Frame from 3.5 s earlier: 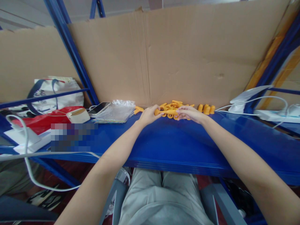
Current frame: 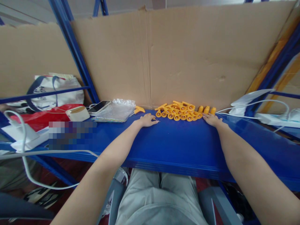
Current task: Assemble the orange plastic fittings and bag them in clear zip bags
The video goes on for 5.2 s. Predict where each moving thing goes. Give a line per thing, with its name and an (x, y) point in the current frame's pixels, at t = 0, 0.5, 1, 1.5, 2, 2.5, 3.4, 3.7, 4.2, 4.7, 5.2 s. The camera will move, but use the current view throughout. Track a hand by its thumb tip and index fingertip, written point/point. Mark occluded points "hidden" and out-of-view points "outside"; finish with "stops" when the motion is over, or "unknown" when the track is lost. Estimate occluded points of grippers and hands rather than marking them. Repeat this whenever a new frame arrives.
orange T-handle corkscrew: (153, 119) (152, 118) (152, 120) (154, 111) stops
orange plastic sleeve: hidden hidden hidden (197, 95) (175, 109) (173, 110) stops
left hand: (158, 121)/(155, 119) (148, 120)/(152, 117) (147, 120)/(150, 119) (152, 114)/(154, 111) (152, 114)/(154, 111) (152, 114)/(154, 111) (159, 114)/(158, 111) stops

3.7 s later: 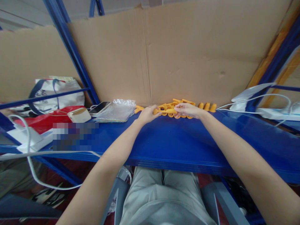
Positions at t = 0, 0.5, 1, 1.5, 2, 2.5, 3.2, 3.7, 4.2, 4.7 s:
orange T-handle corkscrew: (157, 111) (156, 110) (156, 110) (156, 110) (157, 110) (157, 111) (157, 110) (157, 110) (157, 110) (165, 99)
orange plastic sleeve: (172, 111) (171, 111) (171, 110) (171, 109) (172, 110) (172, 110) (172, 109) (170, 109) (170, 110) (176, 99)
left hand: (160, 113)/(158, 110) (159, 112)/(157, 109) (159, 112)/(157, 109) (160, 112)/(157, 108) (160, 112)/(158, 108) (161, 112)/(158, 109) (161, 111)/(158, 108) (161, 112)/(158, 109) (161, 112)/(158, 109) (156, 110)/(157, 100)
right hand: (172, 109)/(174, 111) (172, 112)/(174, 111) (171, 108)/(173, 113) (174, 103)/(174, 114) (173, 103)/(173, 115) (172, 104)/(173, 114) (172, 103)/(174, 113) (171, 108)/(172, 111) (171, 107)/(173, 111) (176, 97)/(179, 98)

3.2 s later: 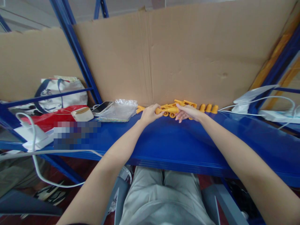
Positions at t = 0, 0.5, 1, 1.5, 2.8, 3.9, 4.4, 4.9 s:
orange T-handle corkscrew: (159, 111) (159, 111) (159, 111) (167, 100) hidden hidden hidden hidden
orange plastic sleeve: (173, 110) (172, 110) (172, 110) (178, 100) hidden hidden hidden hidden
left hand: (163, 112)/(160, 109) (163, 112)/(159, 109) (163, 113)/(159, 110) (157, 111)/(158, 100) (151, 116)/(151, 117) stops
right hand: (174, 104)/(175, 113) (173, 109)/(173, 112) (173, 107)/(175, 112) (177, 98)/(180, 99) (177, 110)/(179, 104) (208, 113)/(209, 110) (209, 111)/(211, 110) (210, 108)/(211, 107)

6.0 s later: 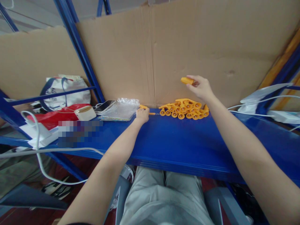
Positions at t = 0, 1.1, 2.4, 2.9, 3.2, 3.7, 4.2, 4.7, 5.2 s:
orange T-handle corkscrew: (150, 113) (159, 108) (162, 109) stops
orange plastic sleeve: (188, 81) (178, 109) (179, 109) (179, 111) stops
left hand: (146, 114)/(148, 112) (158, 110)/(159, 107) (163, 111)/(164, 108) (163, 113)/(165, 109) (163, 112)/(164, 108) (165, 113)/(163, 109) stops
right hand: (185, 84)/(184, 77) (182, 111)/(177, 106) (177, 112)/(177, 107) (179, 111)/(177, 112) (179, 108)/(178, 117) (178, 111)/(177, 114) (179, 103)/(179, 115) (177, 107)/(181, 115) (179, 104)/(181, 116)

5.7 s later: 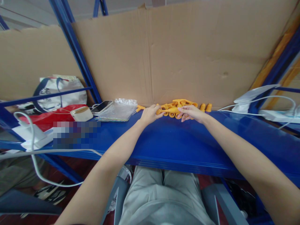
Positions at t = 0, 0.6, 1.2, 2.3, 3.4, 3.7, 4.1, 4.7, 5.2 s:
orange T-handle corkscrew: (160, 111) (160, 111) (162, 112) (164, 111) (165, 113) (164, 113) (162, 112) (167, 109) (167, 110)
orange plastic sleeve: (174, 111) (174, 111) (177, 111) (179, 110) (178, 113) (178, 113) (176, 112) (181, 107) (181, 108)
left hand: (163, 113)/(160, 109) (162, 113)/(160, 109) (167, 114)/(164, 112) (168, 114)/(165, 111) (168, 114)/(165, 110) (167, 115)/(165, 111) (165, 114)/(163, 110) (143, 113)/(141, 110) (140, 116)/(139, 114)
right hand: (175, 108)/(177, 112) (175, 106)/(178, 115) (180, 103)/(178, 110) (179, 100)/(181, 111) (179, 105)/(180, 112) (178, 107)/(179, 114) (175, 106)/(176, 112) (182, 102)/(182, 106) (181, 102)/(182, 106)

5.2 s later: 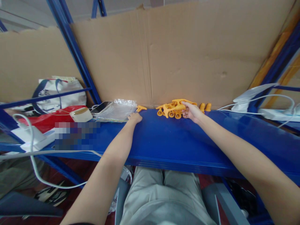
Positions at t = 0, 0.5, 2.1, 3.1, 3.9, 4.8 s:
orange plastic sleeve: (180, 108) (181, 108) (181, 106) (181, 108) (173, 98) (176, 102)
orange T-handle corkscrew: (141, 108) (144, 109) (149, 111) (146, 111) stops
left hand: (140, 116)/(138, 114) (142, 116)/(144, 116) (147, 115)/(149, 115) (152, 119)/(156, 120) stops
right hand: (181, 102)/(181, 106) (181, 102)/(182, 106) (181, 99)/(182, 104) (178, 110)/(179, 107) (172, 103)/(173, 100) (209, 105)/(208, 101)

